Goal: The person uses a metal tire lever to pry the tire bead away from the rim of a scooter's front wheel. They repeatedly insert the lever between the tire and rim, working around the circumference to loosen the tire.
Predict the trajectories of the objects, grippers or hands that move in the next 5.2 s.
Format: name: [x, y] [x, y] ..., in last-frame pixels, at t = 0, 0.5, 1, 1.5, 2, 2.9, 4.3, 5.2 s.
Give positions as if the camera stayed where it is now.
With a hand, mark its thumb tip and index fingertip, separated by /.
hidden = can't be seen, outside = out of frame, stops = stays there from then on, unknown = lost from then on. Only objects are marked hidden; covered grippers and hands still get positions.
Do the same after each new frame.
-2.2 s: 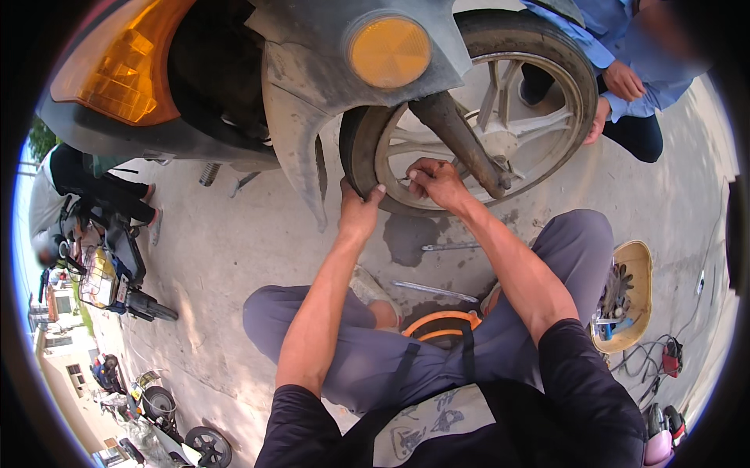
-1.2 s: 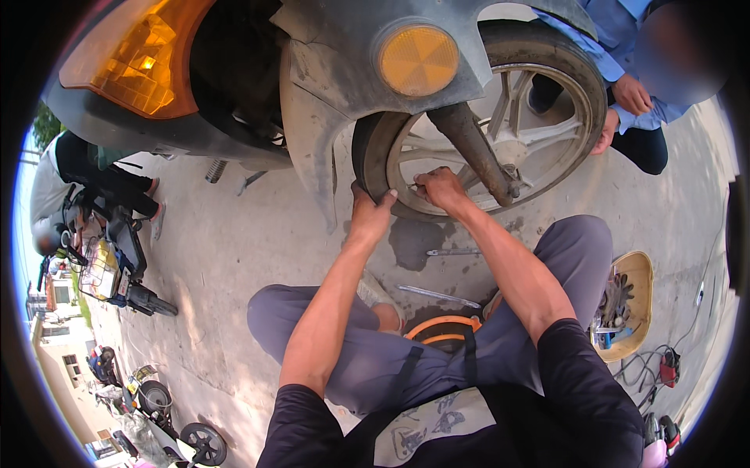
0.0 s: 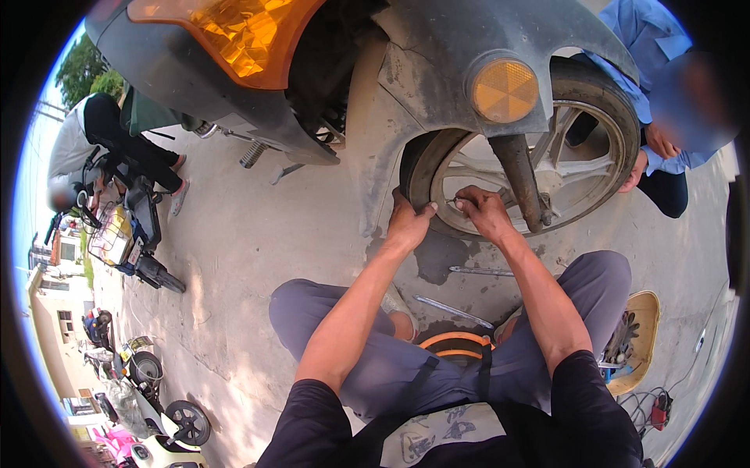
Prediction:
left hand: [435, 205]/[405, 188] [448, 204]/[427, 194] [451, 202]/[430, 199] [449, 203]/[426, 199] [453, 207]/[426, 198] [433, 210]/[408, 189] [386, 177]/[400, 168] [444, 198]/[400, 167]
right hand: [462, 196]/[463, 201] [469, 192]/[472, 203] [472, 193]/[475, 198] [468, 191]/[472, 200] [471, 195]/[473, 203] [457, 203]/[459, 202] [448, 198]/[451, 206] [448, 186]/[445, 196]

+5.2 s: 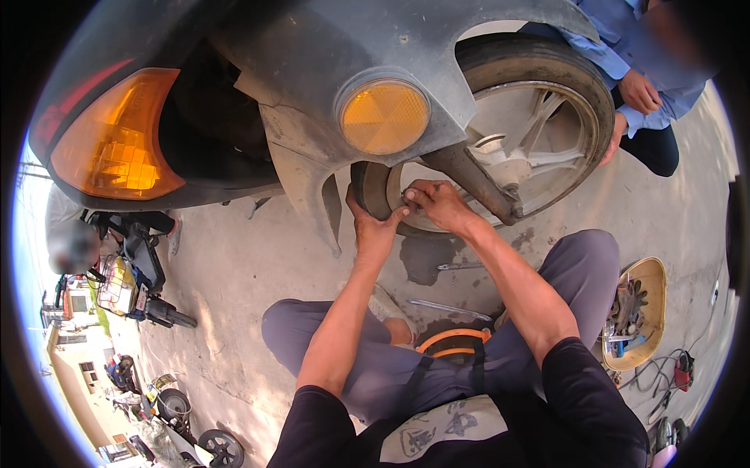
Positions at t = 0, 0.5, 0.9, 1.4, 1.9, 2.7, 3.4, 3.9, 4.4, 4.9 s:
scooter front wheel with black tire: [497, 150] [495, 149] [496, 151] [497, 150] [494, 152] [473, 161] [481, 163] [483, 162] [486, 169] [480, 164]
left hand: [407, 205]/[359, 183] [402, 205]/[359, 189] [402, 210]/[362, 190] [398, 212]/[370, 189] [392, 220]/[379, 197] [399, 238]/[390, 217] [403, 236]/[395, 220] [396, 235]/[381, 214] stops
right hand: [411, 192]/[410, 202] [406, 190]/[409, 199] [409, 195]/[410, 203] [411, 198]/[410, 206] [412, 205]/[415, 211] [453, 217]/[451, 213] [459, 215]/[460, 209] [448, 217]/[450, 219] [418, 205]/[418, 214] [419, 211]/[418, 208]

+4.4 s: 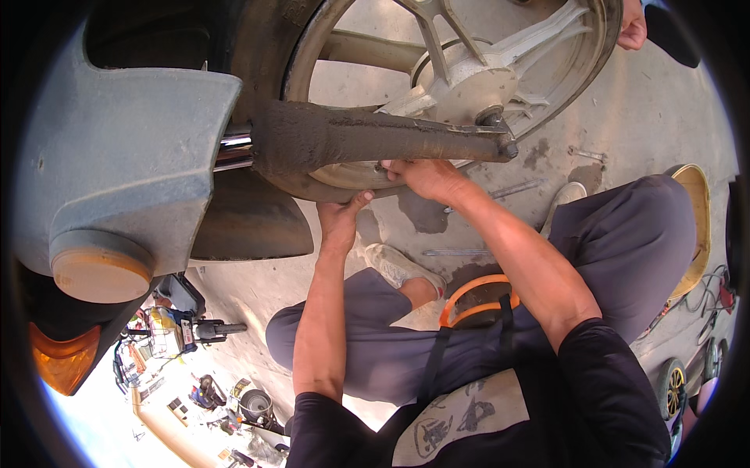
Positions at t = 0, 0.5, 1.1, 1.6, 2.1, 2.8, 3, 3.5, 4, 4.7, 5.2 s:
scooter front wheel with black tire: [457, 84] [448, 80] [452, 77] [450, 79] [450, 79] [460, 80] [459, 81] [450, 86] [450, 89] [448, 94] [442, 95]
left hand: [373, 193]/[355, 172] [373, 196]/[353, 173] [386, 194]/[374, 179] [385, 198]/[374, 181] [388, 197]/[377, 180] [378, 197]/[358, 179] [382, 198]/[359, 177] [372, 199]/[351, 178] [370, 199]/[352, 179] [367, 208]/[353, 187] [383, 207]/[372, 188]
right hand: [383, 159]/[390, 166] [387, 164]/[388, 158] [437, 156]/[438, 150] [462, 152]/[459, 139] [463, 153]/[458, 140] [447, 151]/[446, 145] [418, 161]/[416, 163] [396, 176]/[391, 172] [390, 177]/[387, 171] [387, 178]/[389, 168] [401, 179]/[407, 171]

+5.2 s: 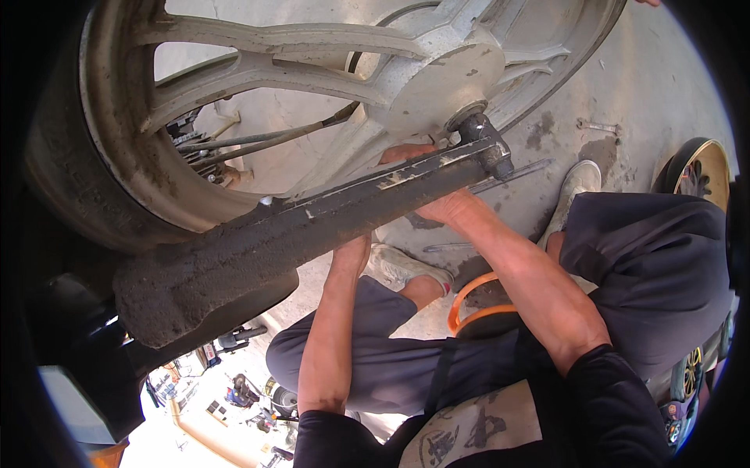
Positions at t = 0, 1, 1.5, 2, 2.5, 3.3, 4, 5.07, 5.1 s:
scooter front wheel with black tire: [422, 77] [417, 55] [425, 44] [427, 44] [428, 49] [429, 59] stops
left hand: [374, 212]/[359, 193] [377, 196]/[363, 185] [375, 193]/[361, 179] [376, 193]/[362, 178] [348, 207]/[311, 192] [343, 210]/[323, 186] [348, 208]/[333, 187] stops
right hand: [385, 186]/[391, 175] [453, 141]/[454, 129] [469, 137]/[473, 134] [466, 136]/[472, 132] [415, 155]/[425, 146] [350, 185]/[333, 174] [346, 179]/[352, 175] [357, 178]/[354, 174] [356, 174]/[354, 169]

